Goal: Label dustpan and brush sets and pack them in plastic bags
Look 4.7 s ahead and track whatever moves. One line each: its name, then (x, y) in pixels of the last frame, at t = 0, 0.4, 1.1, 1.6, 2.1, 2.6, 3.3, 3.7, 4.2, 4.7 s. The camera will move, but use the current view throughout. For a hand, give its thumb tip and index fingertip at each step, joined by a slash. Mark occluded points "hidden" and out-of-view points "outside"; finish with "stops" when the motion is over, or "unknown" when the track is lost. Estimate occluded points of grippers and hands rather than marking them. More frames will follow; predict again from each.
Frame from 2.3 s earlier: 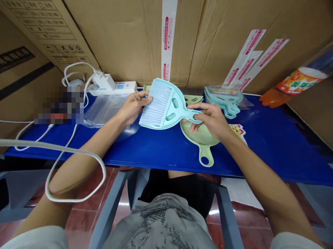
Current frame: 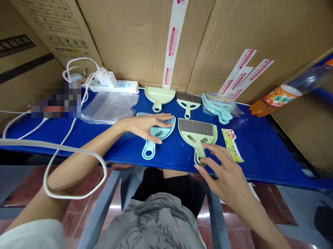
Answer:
light green dustpan: (198, 136) (198, 136) (207, 99) (171, 112) (169, 96) (164, 117) (196, 86) (200, 84) (171, 101) (170, 102)
light green hand brush: (197, 134) (197, 135) (170, 126) (149, 119) (157, 115) (166, 110) (203, 79) (206, 76) (172, 102) (172, 102)
left hand: (160, 145)/(176, 127) (161, 144)/(176, 125) (163, 101)/(168, 109) (164, 101)/(164, 96) (148, 82)/(158, 88) (142, 74)/(157, 87) (159, 111)/(159, 112) (162, 113)/(161, 110) (166, 105)/(162, 94) (166, 106)/(161, 93)
right hand: (199, 163)/(200, 164) (189, 163)/(191, 144) (237, 105)/(239, 94) (198, 99)/(195, 102) (188, 110)/(188, 104) (189, 124)/(186, 123) (218, 99)/(215, 101) (220, 97)/(217, 99) (192, 112)/(189, 115) (190, 113)/(187, 109)

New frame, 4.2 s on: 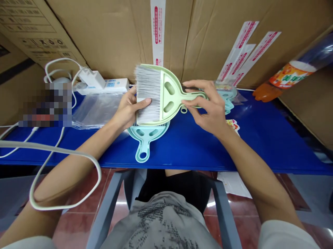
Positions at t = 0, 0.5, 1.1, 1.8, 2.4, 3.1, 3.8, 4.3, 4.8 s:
light green dustpan: (161, 95) (160, 96) (161, 97) (162, 104) (180, 130) (199, 132) stops
light green hand brush: (160, 95) (161, 96) (162, 97) (163, 104) (180, 130) (198, 129) stops
yellow-green paper label: (234, 127) (234, 127) (234, 127) (234, 127) (234, 127) (234, 127) (238, 138) (242, 106) (185, 93)
left hand: (155, 100)/(151, 88) (155, 101)/(149, 87) (155, 104)/(152, 88) (159, 109)/(156, 97) (158, 105)/(162, 101) (160, 119)/(155, 115) (162, 121)/(155, 117) (165, 120)/(163, 115) (157, 116)/(154, 117)
right hand: (185, 105)/(183, 108) (181, 106)/(179, 102) (180, 108)/(181, 105) (180, 120)/(175, 106) (195, 118)/(185, 94) (207, 126)/(212, 118) (232, 124)/(237, 122) (246, 95)/(253, 89) (201, 95)/(200, 79)

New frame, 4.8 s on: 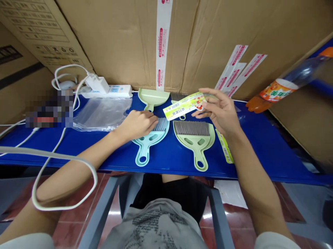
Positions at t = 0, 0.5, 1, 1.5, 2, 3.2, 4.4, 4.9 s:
yellow-green paper label: (185, 107) (188, 95) (173, 104) (177, 106) (176, 107) (170, 112) (169, 113) (168, 119)
left hand: (157, 122)/(153, 122) (164, 130)/(154, 124) (166, 131)/(158, 122) (159, 126)/(158, 124) (165, 131)/(161, 124) (167, 134)/(162, 124) (167, 133)/(161, 123) (167, 133)/(159, 125)
right hand: (198, 105)/(198, 91) (191, 107)/(197, 87) (184, 109)/(186, 109) (178, 111)/(182, 105) (179, 111)/(182, 106) (171, 113)/(168, 112) (175, 116)/(166, 111) (171, 120)/(166, 119)

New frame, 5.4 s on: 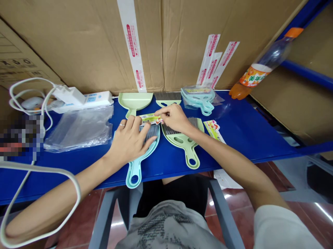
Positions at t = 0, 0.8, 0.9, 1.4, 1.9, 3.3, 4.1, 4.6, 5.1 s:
light blue dustpan and brush set: (140, 148) (140, 148) (140, 148) (136, 149) (137, 141) stops
yellow-green paper label: (149, 119) (149, 129) (149, 130) (139, 132) (135, 132) (136, 126) (141, 128) stops
yellow-green paper label: (214, 132) (214, 132) (214, 132) (214, 132) (214, 132) (214, 132) (217, 136) (220, 136) (212, 107)
left hand: (155, 136)/(147, 127) (154, 136)/(147, 128) (154, 135)/(148, 127) (135, 126)/(136, 125) (121, 160)/(132, 128) (128, 136)/(133, 130) (156, 138)/(156, 120) (155, 133)/(155, 119) (200, 136)/(187, 121)
right hand: (162, 116)/(152, 117) (157, 126)/(146, 127) (157, 128)/(144, 127) (150, 130)/(144, 120) (148, 171)/(145, 134) (154, 148)/(144, 131) (209, 125)/(221, 122) (212, 125)/(220, 123) (225, 101)/(221, 90)

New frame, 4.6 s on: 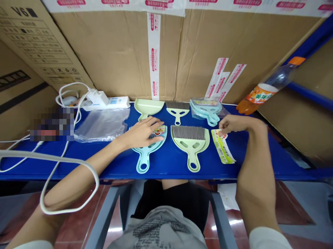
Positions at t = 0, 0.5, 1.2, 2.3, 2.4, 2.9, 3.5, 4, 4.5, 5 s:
yellow-green paper label: (223, 146) (215, 119) (228, 140) (198, 111) (193, 118) (198, 123) (199, 114) (199, 109) (199, 110) (195, 123)
yellow-green paper label: hidden (225, 127) (233, 147) (231, 141) stops
left hand: (164, 137)/(165, 124) (204, 145)/(193, 130) (199, 146)/(190, 130) (198, 146)/(196, 127) (197, 147)/(196, 127) (196, 147)/(195, 127) (197, 147)/(195, 128) (198, 147)/(194, 126) (196, 147)/(194, 130) (194, 146)/(198, 131)
right hand: (217, 136)/(225, 135) (229, 115)/(226, 106) (225, 130)/(228, 130) (203, 112)/(206, 110) (199, 118)/(202, 116) (199, 122)/(195, 118) (203, 114)/(201, 111) (207, 110)/(204, 106) (208, 111)/(204, 108) (199, 123)/(197, 121)

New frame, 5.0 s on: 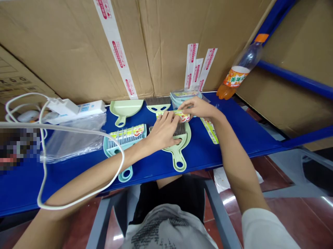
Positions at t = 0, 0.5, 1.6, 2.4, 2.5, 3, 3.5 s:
yellow-green paper label: (176, 116) (177, 126) (173, 124) (170, 123) stops
left hand: (178, 139)/(180, 123) (180, 138)/(179, 119) (164, 149)/(164, 133) (163, 144)/(163, 133) (153, 134)/(155, 124) (130, 125)/(134, 119) (122, 112)/(124, 109)
right hand: (179, 115)/(178, 113) (183, 122)/(181, 125) (179, 147)/(174, 128) (184, 141)/(175, 129) (183, 129)/(173, 121) (157, 117)/(155, 116) (167, 99)/(164, 99)

